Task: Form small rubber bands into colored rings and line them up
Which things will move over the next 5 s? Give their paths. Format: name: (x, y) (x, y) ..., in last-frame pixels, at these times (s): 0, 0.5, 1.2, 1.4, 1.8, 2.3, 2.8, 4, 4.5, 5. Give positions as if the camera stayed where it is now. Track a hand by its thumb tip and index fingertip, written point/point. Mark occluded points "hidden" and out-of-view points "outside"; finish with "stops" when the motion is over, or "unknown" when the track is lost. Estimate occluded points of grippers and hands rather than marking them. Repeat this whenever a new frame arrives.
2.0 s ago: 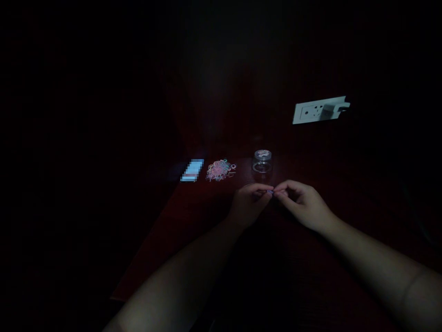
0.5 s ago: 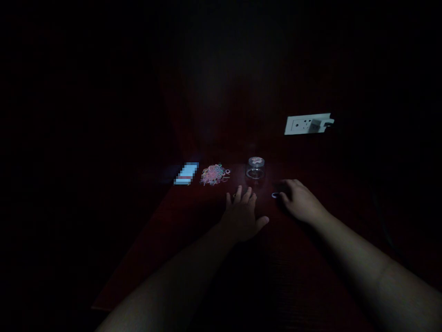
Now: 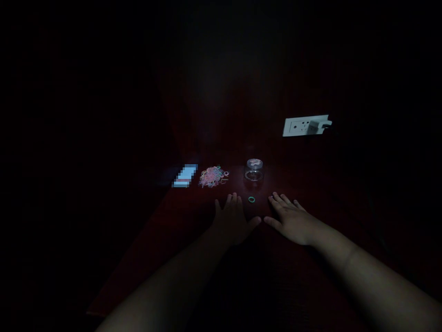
pink rubber band ring: (226, 173) (226, 173) hidden hidden hidden (220, 170) (234, 184) (260, 211) (261, 211) (262, 217)
left hand: (261, 218)/(243, 199) (240, 197)/(226, 186) (231, 178)/(231, 176) (229, 179)/(230, 177) (227, 179)/(230, 175) (220, 171)/(221, 169) (235, 187)/(237, 184) (260, 212)/(257, 208) (262, 214)/(258, 211) (264, 220)/(260, 218)
right hand: (264, 218)/(269, 198) (266, 213)/(268, 194) (270, 206)/(269, 194) (271, 205)/(270, 193) (272, 205)/(269, 194) (271, 206)/(270, 197) (271, 205)/(271, 195) (261, 212)/(261, 214) (262, 212)/(265, 217) (262, 217)/(265, 221)

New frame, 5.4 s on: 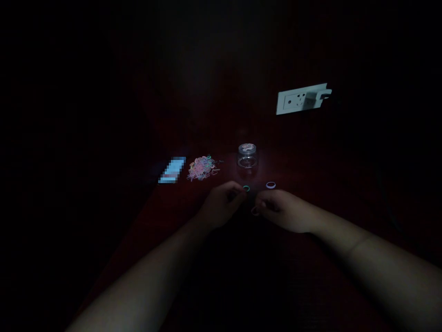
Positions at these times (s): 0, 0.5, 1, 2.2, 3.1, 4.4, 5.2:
pink rubber band ring: (256, 211) (253, 200) (257, 200) (258, 200) (257, 199) hidden (206, 191)
left hand: (245, 193)/(246, 194) (259, 202)/(255, 201) (257, 203)/(254, 199) (257, 206)/(254, 194) (251, 201)/(253, 197) (217, 191)/(215, 188) unknown
right hand: (258, 211)/(261, 215) (255, 202)/(260, 208) (254, 197)/(258, 202) (252, 194)/(259, 202) (248, 197)/(258, 205) (253, 196)/(259, 205) (248, 212)/(245, 187)

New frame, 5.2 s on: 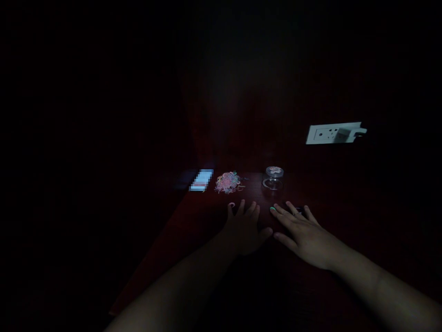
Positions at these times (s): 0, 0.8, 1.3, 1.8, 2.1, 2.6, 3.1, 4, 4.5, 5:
right hand: (274, 234)/(271, 209) (285, 224)/(294, 204) (273, 232)/(275, 208) (274, 234)/(275, 210) (279, 229)/(279, 204) (283, 224)/(286, 200) (284, 225)/(285, 200) (286, 229)/(284, 202) stops

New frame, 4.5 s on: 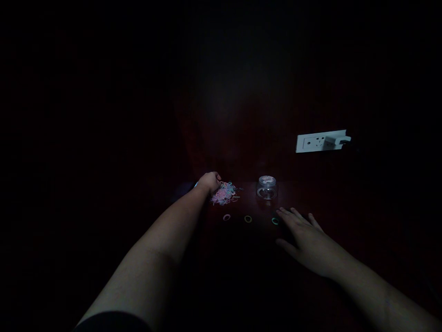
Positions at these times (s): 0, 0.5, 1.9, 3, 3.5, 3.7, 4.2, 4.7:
coral red rubber band ring: (220, 179) (224, 178) (276, 227) (278, 230) stops
left hand: (221, 185)/(220, 182) (224, 179)/(224, 177) (274, 228)/(275, 228) (275, 230)/(273, 230) (279, 234)/(276, 231) (276, 231)/(274, 230) (272, 228)/(272, 228) (277, 233)/(275, 233)
right hand: (279, 240)/(277, 212) (278, 239)/(275, 212) (279, 227)/(277, 232) stops

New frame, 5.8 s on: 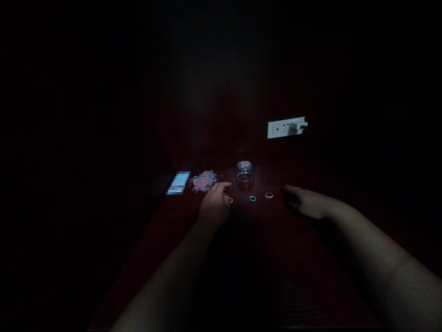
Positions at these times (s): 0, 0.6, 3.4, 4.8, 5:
left hand: (225, 195)/(232, 186) (220, 201)/(225, 186) (214, 189)/(208, 182) (208, 178)/(208, 171) (204, 175)/(205, 169)
right hand: (290, 204)/(282, 188) (271, 207)/(281, 191) (271, 208)/(273, 191) (266, 210)/(266, 189) (267, 209)/(266, 188)

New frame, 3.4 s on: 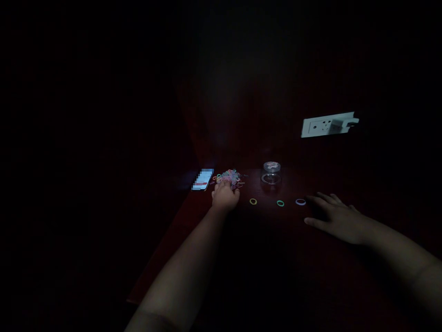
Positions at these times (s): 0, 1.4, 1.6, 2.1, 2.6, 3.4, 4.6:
left hand: (238, 189)/(231, 182) (232, 177)/(232, 170) (228, 173)/(229, 168) (225, 173)/(228, 167) (235, 180)/(235, 170) (227, 176)/(229, 171) (231, 173)/(233, 174)
right hand: (303, 217)/(305, 197) (298, 218)/(297, 195) (298, 217)/(297, 194) (300, 216)/(299, 193) (301, 217)/(295, 198) stops

